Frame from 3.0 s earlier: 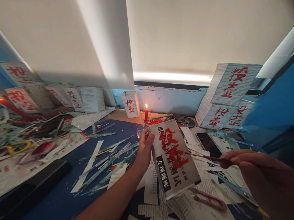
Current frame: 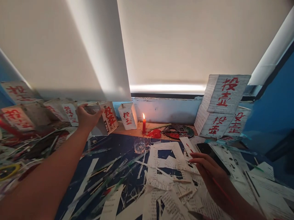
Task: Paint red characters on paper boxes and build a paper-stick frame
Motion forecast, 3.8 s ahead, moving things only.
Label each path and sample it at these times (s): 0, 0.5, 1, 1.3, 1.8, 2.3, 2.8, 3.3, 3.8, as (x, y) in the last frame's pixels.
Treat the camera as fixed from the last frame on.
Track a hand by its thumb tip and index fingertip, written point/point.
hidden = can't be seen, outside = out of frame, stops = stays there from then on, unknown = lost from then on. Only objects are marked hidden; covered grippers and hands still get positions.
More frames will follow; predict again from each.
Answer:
red paintbrush: (216, 182) (208, 174) (211, 180) (212, 186) (212, 181) (198, 175) (170, 131) stops
right hand: (198, 165)/(190, 164) (197, 162)/(190, 163) (198, 165)/(191, 158) (199, 166)/(192, 154) (202, 168)/(196, 149) (200, 170)/(190, 151) (195, 175)/(187, 160) (197, 174)/(188, 160) (212, 163)/(220, 163)

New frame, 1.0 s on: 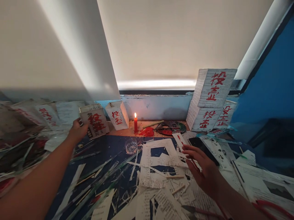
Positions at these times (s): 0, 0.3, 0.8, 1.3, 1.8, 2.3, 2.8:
red paintbrush: (202, 177) (203, 182) (203, 177) (189, 173) (162, 129) stops
left hand: (90, 125)/(83, 121) (92, 125)/(79, 120) (211, 193)/(201, 205) (196, 192)/(191, 198) (163, 144)/(160, 142) (162, 140)/(159, 136) (166, 158)/(164, 158)
right hand: (189, 161)/(183, 155) (191, 162)/(184, 151) (194, 163)/(188, 145) (191, 166)/(181, 148) (188, 171)/(179, 157) (189, 170)/(180, 157) (204, 156)/(210, 155)

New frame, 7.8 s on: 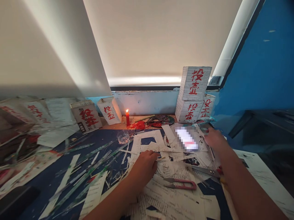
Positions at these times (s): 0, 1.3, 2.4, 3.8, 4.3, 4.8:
thin rolled paper sticks: (159, 157) (147, 142) (158, 151) (152, 144) (156, 151) (159, 155)
left hand: (153, 162)/(161, 158) (152, 141)/(148, 142) (162, 148)/(159, 148) (155, 141)/(152, 142) (160, 146)/(159, 146) (163, 152)/(161, 154)
right hand: (205, 135)/(207, 132) (164, 151)/(162, 153) (216, 147)/(222, 146) unknown

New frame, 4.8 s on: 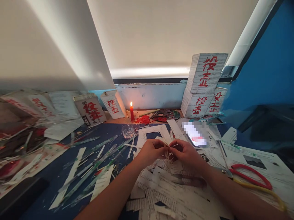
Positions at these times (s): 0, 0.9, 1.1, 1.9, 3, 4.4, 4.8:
large scissors with red and yellow handles: (232, 175) (232, 175) (232, 175) (232, 175) (232, 175) (246, 170) (189, 137)
right hand: (168, 148)/(169, 149) (169, 152)/(167, 155) (168, 153)/(167, 156) (170, 153)/(167, 156) (169, 161)/(166, 137) (243, 172)/(233, 157) (190, 140)/(183, 134)

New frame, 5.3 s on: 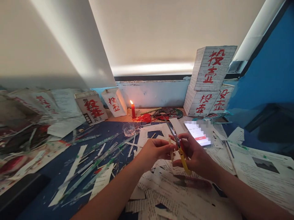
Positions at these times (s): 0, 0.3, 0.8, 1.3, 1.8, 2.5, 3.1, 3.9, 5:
large scissors with red and yellow handles: (181, 151) (180, 151) (181, 153) (184, 145) (185, 152) (185, 152) (184, 153) (183, 155) (185, 156)
thin rolled paper sticks: (171, 150) (171, 150) (174, 155) (165, 141) (163, 138) (164, 139) (164, 141) (169, 141) (172, 146)
left hand: (176, 147)/(176, 148) (175, 147)/(175, 148) (176, 148)/(176, 152) (170, 140)/(171, 140) (169, 136)/(170, 137) (169, 136)/(170, 141) (169, 136)/(170, 141) (172, 139)/(173, 144) (175, 144)/(177, 152)
right hand: (174, 165)/(177, 141) (173, 164)/(176, 142) (174, 166)/(177, 143) (177, 157)/(178, 138) (177, 160)/(177, 146) (177, 154)/(175, 150) (177, 154)/(179, 156) (175, 155)/(176, 158) (177, 155)/(175, 157)

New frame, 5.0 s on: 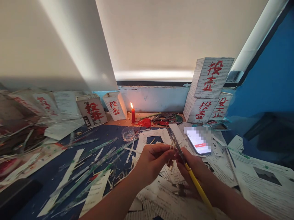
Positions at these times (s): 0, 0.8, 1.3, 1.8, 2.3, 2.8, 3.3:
large scissors with red and yellow handles: (186, 165) (186, 164) (186, 165) (187, 169) (197, 155) (194, 154) (186, 159)
thin rolled paper sticks: (172, 154) (172, 155) (172, 154) (172, 155) (176, 154) (176, 149) (168, 146)
left hand: (175, 151)/(178, 160) (175, 152)/(177, 163) (176, 152)/(178, 160) (177, 152)/(179, 162) (180, 156)/(182, 162) (179, 154)/(181, 159) (170, 145)/(174, 147)
right hand: (178, 163)/(175, 165) (176, 163)/(179, 158) (175, 163)/(178, 163) (178, 163)/(180, 166) (182, 152)/(186, 151) (183, 154)/(185, 152) (177, 160)/(183, 158)

